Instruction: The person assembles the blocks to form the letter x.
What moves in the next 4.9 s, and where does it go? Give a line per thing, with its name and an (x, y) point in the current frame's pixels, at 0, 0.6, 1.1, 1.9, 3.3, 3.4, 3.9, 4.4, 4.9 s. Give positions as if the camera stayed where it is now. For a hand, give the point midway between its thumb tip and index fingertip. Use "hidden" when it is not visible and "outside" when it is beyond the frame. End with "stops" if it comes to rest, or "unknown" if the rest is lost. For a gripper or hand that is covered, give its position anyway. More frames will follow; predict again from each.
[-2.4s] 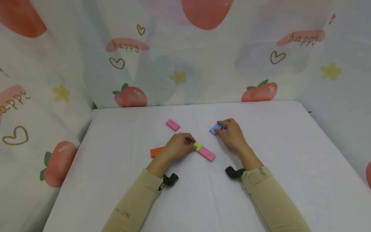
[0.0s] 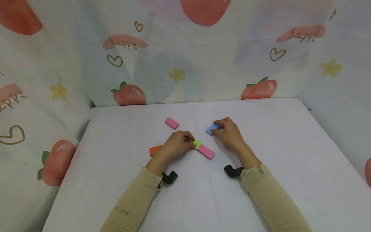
right hand: (219, 126) (219, 126) (218, 127) (217, 128) (215, 129) stops

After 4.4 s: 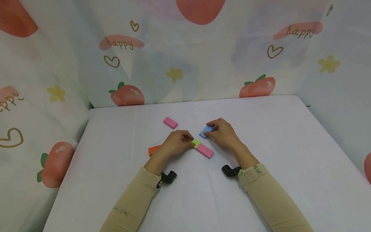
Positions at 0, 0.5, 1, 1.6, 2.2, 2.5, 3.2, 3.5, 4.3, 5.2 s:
right hand: (212, 129) (211, 130) (211, 130) (210, 131) (209, 132) (209, 132) (208, 133) stops

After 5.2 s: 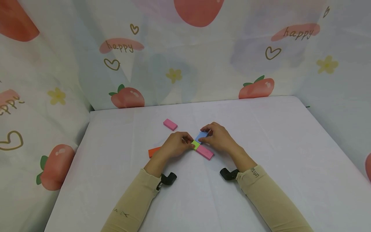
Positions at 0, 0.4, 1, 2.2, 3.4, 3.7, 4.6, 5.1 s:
right hand: (207, 136) (206, 136) (207, 136) (206, 136) (206, 142) (206, 145) stops

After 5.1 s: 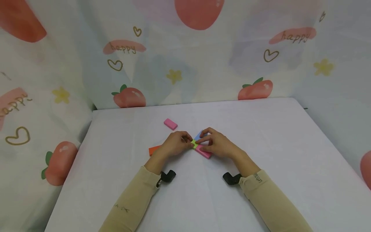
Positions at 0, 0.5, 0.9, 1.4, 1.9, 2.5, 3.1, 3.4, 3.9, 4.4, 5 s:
left hand: (199, 143) (199, 142) (198, 143) (196, 142) (189, 140) (182, 140) (174, 145) (172, 147) (167, 149) stops

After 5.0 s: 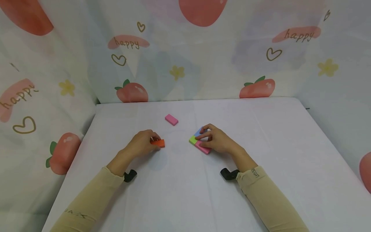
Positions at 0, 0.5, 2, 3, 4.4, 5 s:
orange rectangular block: (158, 144) (159, 144) (162, 146) (165, 147) (169, 150) (173, 149)
left hand: (167, 144) (167, 145) (170, 146) (173, 147) (179, 149) (181, 148)

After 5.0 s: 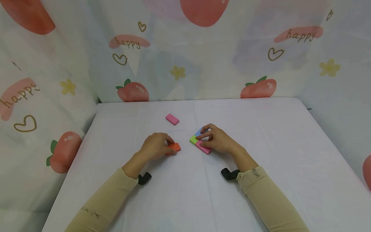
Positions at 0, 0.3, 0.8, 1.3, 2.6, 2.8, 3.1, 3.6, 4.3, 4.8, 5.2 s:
orange rectangular block: (174, 148) (174, 149) (176, 149) (177, 150) (180, 150) (180, 150) (182, 150) (182, 150) (184, 149) stops
left hand: (182, 148) (182, 148) (183, 149) (185, 150) (188, 150) (188, 150) (189, 149) (190, 149) (192, 148) stops

